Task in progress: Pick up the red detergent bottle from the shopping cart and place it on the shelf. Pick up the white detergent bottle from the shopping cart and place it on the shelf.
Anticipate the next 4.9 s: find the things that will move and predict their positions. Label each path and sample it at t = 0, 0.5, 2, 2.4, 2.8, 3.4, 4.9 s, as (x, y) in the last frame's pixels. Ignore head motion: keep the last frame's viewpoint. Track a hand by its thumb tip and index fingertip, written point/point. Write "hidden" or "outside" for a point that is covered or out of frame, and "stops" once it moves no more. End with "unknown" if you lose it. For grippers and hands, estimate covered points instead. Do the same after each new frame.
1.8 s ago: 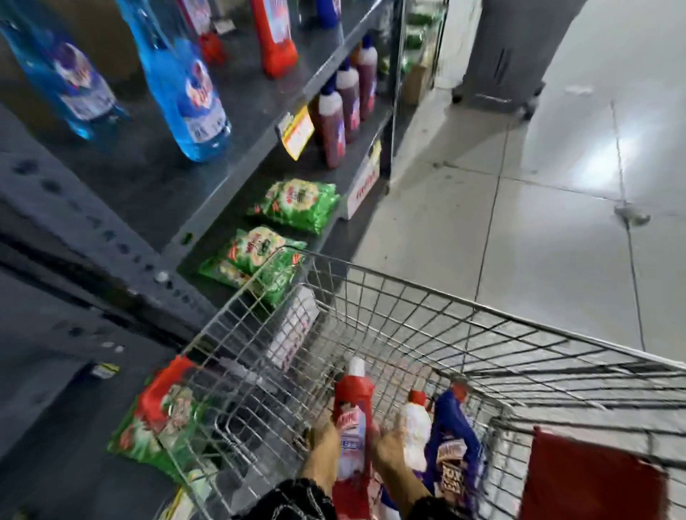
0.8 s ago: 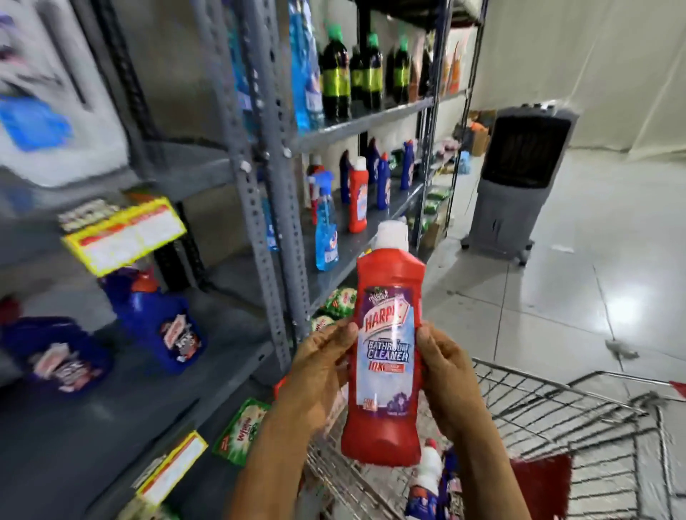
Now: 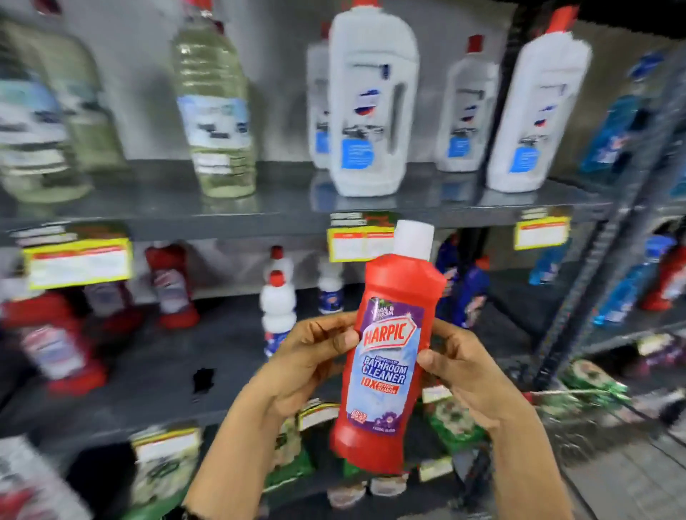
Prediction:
red Harpic bathroom cleaner bottle: (387, 354) (169, 331) hidden hidden hidden hidden (164, 322)
white bottle with red cap: outside outside outside outside outside (681, 498) (356, 305)
left hand: (367, 345)/(375, 324) (138, 341)/(145, 320) (590, 444)/(604, 442) outside outside outside/(679, 480) (359, 311)/(351, 286)
right hand: (413, 362)/(394, 329) (179, 339)/(176, 321) (613, 474)/(605, 463) outside outside outside/(681, 496) (356, 311)/(361, 293)

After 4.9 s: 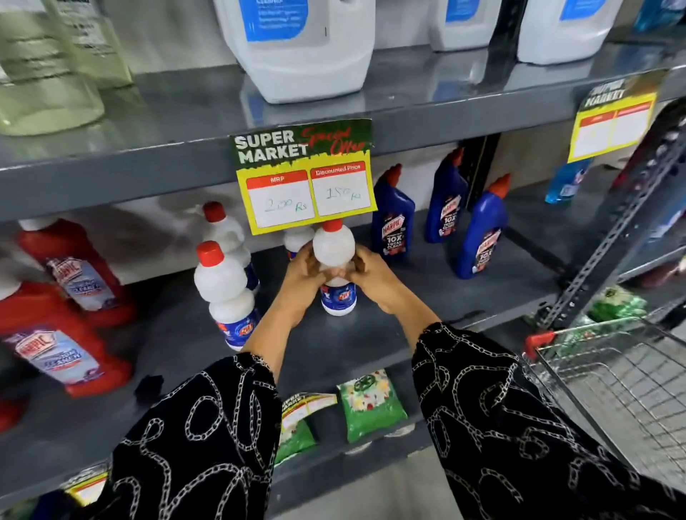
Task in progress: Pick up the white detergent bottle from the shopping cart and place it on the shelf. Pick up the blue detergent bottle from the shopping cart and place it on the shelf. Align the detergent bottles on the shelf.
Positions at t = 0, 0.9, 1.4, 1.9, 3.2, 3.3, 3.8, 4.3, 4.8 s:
blue Harpic toilet cleaner bottle: outside outside outside outside outside outside (449, 258) (403, 260) (413, 265)
left hand: (339, 276)/(326, 243) outside outside (640, 499)/(643, 519) outside outside (441, 268)/(441, 240) (404, 273)/(398, 250) (213, 387)/(221, 367)
right hand: (336, 276)/(341, 250) outside outside outside outside outside (478, 269)/(473, 247) (428, 269)/(430, 244) (259, 373)/(260, 347)

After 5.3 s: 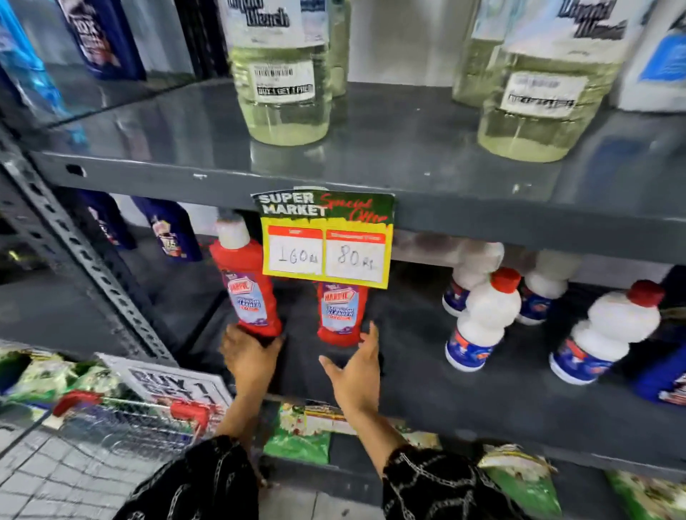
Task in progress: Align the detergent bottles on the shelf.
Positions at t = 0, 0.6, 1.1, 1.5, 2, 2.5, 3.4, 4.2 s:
red Harpic bathroom cleaner bottle: (342, 300) (338, 303) (335, 300) (325, 301) (325, 301) (325, 301) (325, 301) hidden
white bottle with red cap: (602, 335) (602, 335) (602, 335) (602, 335) (593, 341) (584, 341) (568, 332) (568, 332)
blue Harpic toilet cleaner bottle: (665, 373) (665, 373) (665, 373) (665, 373) (665, 373) (665, 373) (644, 349) (662, 348)
red Harpic bathroom cleaner bottle: (245, 281) (245, 278) (245, 280) (262, 297) (262, 297) (262, 297) hidden hidden
white bottle with red cap: (483, 321) (483, 321) (483, 321) (483, 321) (472, 317) (470, 316) (463, 325) (463, 325)
left hand: (287, 344)/(238, 338) (286, 331)/(240, 329) (283, 345)/(232, 343) (439, 396)/(412, 360) (487, 365)/(443, 343) (485, 366)/(445, 343) (668, 412)/(631, 376) outside/(651, 382)
right hand: (319, 358)/(371, 324) (302, 339)/(358, 325) (316, 350)/(365, 325) (478, 400)/(490, 385) (549, 379)/(584, 357) (546, 384)/(573, 356) outside outside

